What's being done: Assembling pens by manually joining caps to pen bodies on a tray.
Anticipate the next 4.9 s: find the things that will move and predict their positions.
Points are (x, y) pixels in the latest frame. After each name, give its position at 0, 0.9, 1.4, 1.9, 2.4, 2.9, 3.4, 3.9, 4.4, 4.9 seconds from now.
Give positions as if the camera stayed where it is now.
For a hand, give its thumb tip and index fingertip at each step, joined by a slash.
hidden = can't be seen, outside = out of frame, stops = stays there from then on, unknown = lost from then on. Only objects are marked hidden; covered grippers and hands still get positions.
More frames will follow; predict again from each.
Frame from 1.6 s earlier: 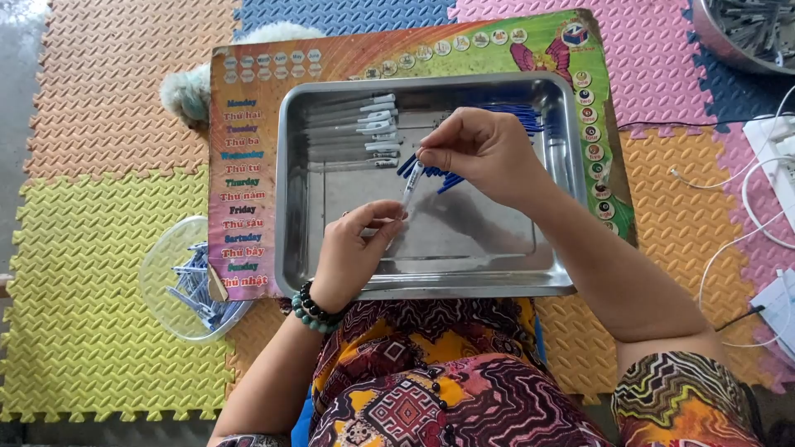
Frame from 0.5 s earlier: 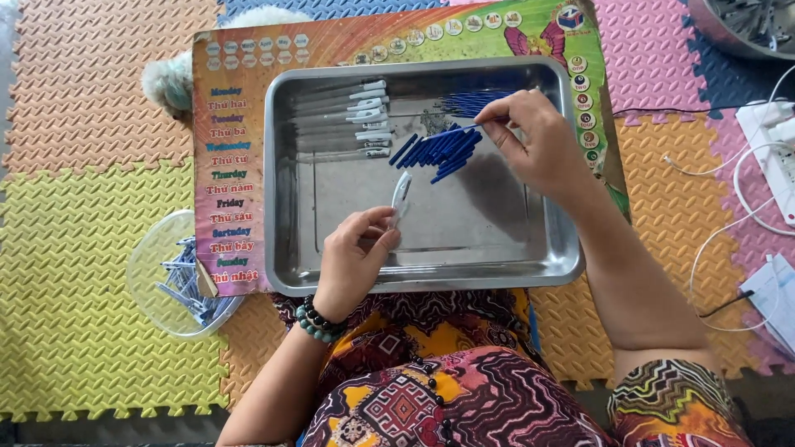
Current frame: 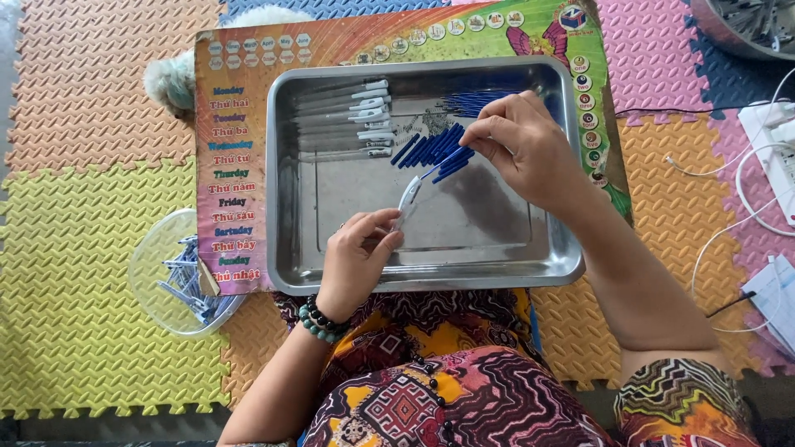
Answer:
clear pen barrel with white clip: (401, 214) (395, 210) (399, 211) (402, 212) (399, 207) (400, 206) (400, 208) (402, 208) (151, 225) hidden
blue pen cap piece: hidden (462, 140) (443, 146) (432, 170) (421, 161) (418, 166) hidden hidden hidden hidden
left hand: (400, 234)/(399, 210) (397, 231)/(390, 207) (399, 232)/(395, 208) (398, 233)/(397, 209) (394, 229)/(392, 206) (394, 229)/(393, 206) (394, 229)/(392, 206) (396, 231)/(396, 206) (167, 251)/(154, 236) (229, 176)/(225, 149)
right hand: (472, 139)/(460, 138) (468, 142)/(469, 133) (457, 138)/(457, 137) (438, 163)/(435, 157) (428, 150)/(424, 140) (421, 163)/(422, 157) (420, 169)/(423, 168) (422, 171)/(422, 166) (430, 112)/(433, 113) (418, 117)/(418, 112)

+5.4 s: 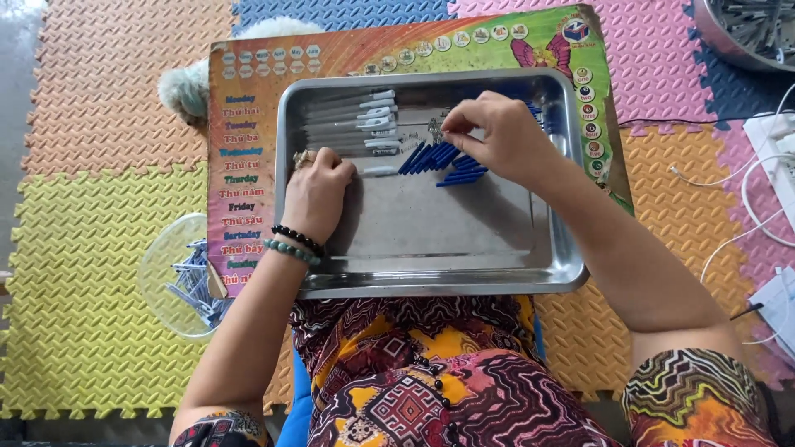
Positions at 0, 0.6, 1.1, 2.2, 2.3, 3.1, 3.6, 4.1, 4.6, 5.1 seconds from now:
clear pen barrel with white clip: (358, 174) (386, 199) (400, 203) (388, 211) stops
thin blue ink refill: hidden hidden hidden (440, 157) (435, 164) (405, 198) hidden hidden hidden hidden
blue pen cap piece: hidden hidden hidden (457, 180) (457, 180) (449, 178) (445, 177) (420, 176) stops
left hand: (350, 177)/(347, 175) (381, 209)/(384, 194) (394, 217)/(396, 203) (387, 229)/(386, 214) stops
right hand: (449, 136)/(447, 132) (434, 163)/(430, 156) (436, 172)/(426, 167) (467, 145)/(461, 147) (462, 146)/(456, 150) (420, 175)/(400, 177) (441, 178)/(445, 171) (423, 173)/(425, 172) (424, 157)/(419, 150) (424, 159)/(423, 151)

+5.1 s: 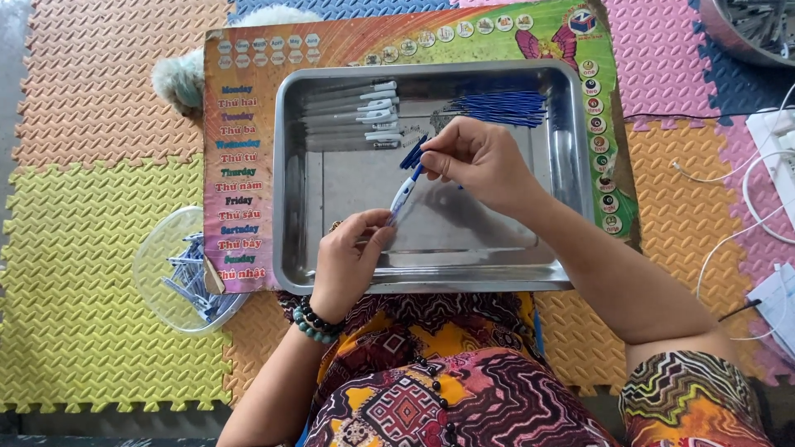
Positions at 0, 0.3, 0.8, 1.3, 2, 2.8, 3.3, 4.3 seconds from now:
clear pen barrel with white clip: (394, 212) (395, 211) (394, 211) (394, 211) (196, 265) hidden hidden hidden
clear pen barrel with white clip: (358, 147) (358, 147) (358, 147) (358, 147) (358, 147) (355, 154) (395, 188) (400, 201)
left hand: (390, 229)/(388, 213) (389, 229)/(389, 212) (385, 227)/(385, 212) (385, 227)/(388, 213) (187, 270)/(182, 261) (337, 163)/(340, 154) (395, 210)/(396, 186) (398, 225)/(399, 207)
right hand: (425, 157)/(424, 149) (424, 165)/(420, 154) (421, 171)/(416, 177) (425, 173)/(414, 172) (418, 127)/(422, 128) (436, 133)/(429, 128) (437, 137)/(433, 133) (488, 108)/(480, 98)

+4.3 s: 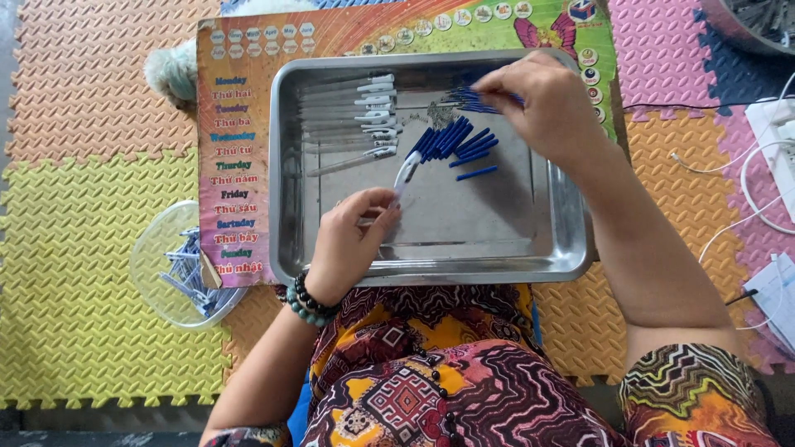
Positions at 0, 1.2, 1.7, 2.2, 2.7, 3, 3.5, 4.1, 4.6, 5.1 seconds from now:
thin blue ink refill: (494, 94) (444, 155) (427, 168) hidden hidden hidden hidden hidden hidden hidden
blue pen cap piece: (477, 173) (477, 173) (477, 173) (470, 175) (435, 147) (429, 155) (429, 157) (427, 165) hidden hidden
left hand: (394, 217)/(395, 199) (389, 220)/(388, 207) (395, 224)/(393, 208) (393, 222)/(390, 205) (394, 224)/(393, 207) (392, 225)/(392, 206) (391, 222)/(388, 205) (389, 219)/(389, 204) (390, 219)/(389, 204) (281, 215)/(298, 214)
right hand: (484, 98)/(476, 88) (467, 141)/(460, 135) (445, 145)/(428, 145) (475, 172)/(478, 168) (435, 157)/(428, 115) (431, 157)/(426, 128) (436, 148)/(439, 135) (437, 157)/(434, 149) (429, 166)/(424, 168) (450, 149)/(441, 130)

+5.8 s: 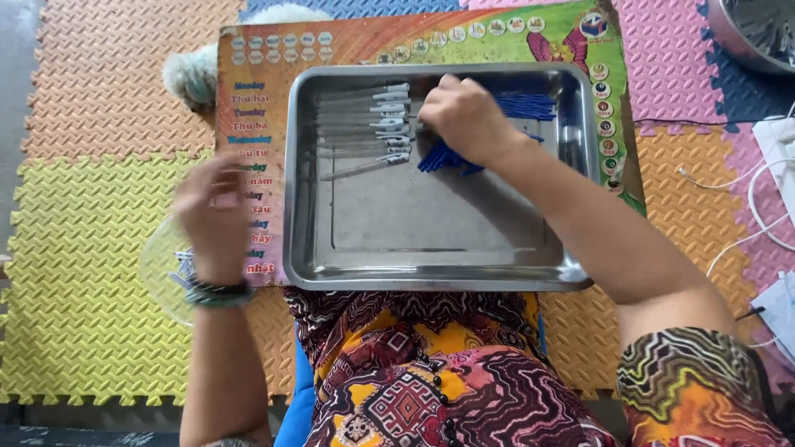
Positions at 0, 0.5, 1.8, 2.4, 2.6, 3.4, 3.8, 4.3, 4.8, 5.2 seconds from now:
clear pen barrel with white clip: (365, 168) (360, 172) (398, 204) (402, 202) (404, 202) (406, 204) (407, 205) (414, 209) stops
thin blue ink refill: hidden hidden (503, 123) (454, 151) (456, 152) hidden hidden hidden hidden hidden
blue pen cap piece: hidden hidden hidden hidden hidden hidden (464, 152) (442, 174) (446, 159) (444, 163)
left hand: (240, 174)/(238, 154) (346, 183)/(357, 169) (404, 222)/(399, 204) (404, 223)/(400, 202) (404, 223)/(400, 202) (405, 223)/(402, 201) stops
right hand: (430, 115)/(428, 118) (445, 116)/(438, 95) (531, 125)/(534, 127) (493, 135)/(481, 133) (495, 134)/(483, 131) (460, 138)/(458, 136) (460, 157)/(457, 155) (447, 170)/(442, 166) (449, 150)/(443, 131) (449, 154)/(454, 146)

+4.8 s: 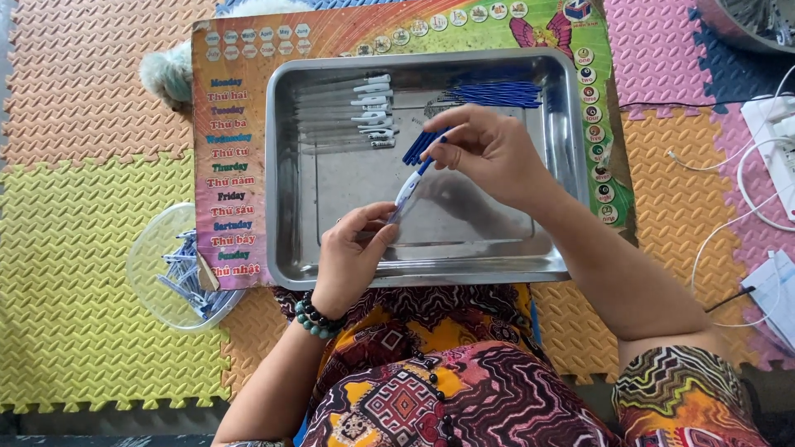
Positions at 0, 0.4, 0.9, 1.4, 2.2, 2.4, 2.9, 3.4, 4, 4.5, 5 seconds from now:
clear pen barrel with white clip: (399, 207) (399, 207) (398, 206) (398, 205) (401, 210) (400, 208) (140, 234) hidden hidden hidden hidden
clear pen barrel with white clip: hidden hidden hidden (350, 146) (350, 146) (350, 146) (350, 146) (350, 146) (363, 163) (390, 189) (402, 193)
left hand: (395, 229)/(393, 203) (396, 229)/(395, 205) (395, 226)/(394, 203) (393, 228)/(396, 203) (395, 231)/(398, 210) (394, 230)/(395, 208) (153, 253)/(142, 243) (246, 160)/(239, 136) (349, 189)/(358, 169) (382, 212)/(384, 192) (396, 219)/(396, 199)
right hand: (433, 150)/(426, 131) (433, 153)/(439, 145) (435, 156)/(428, 149) (430, 166)/(421, 165) (430, 174)/(421, 173) (433, 170)/(420, 167) (445, 113)/(438, 109) (417, 120)/(422, 115) (433, 125)/(434, 111) (424, 146)/(426, 133) (433, 161)/(423, 153)

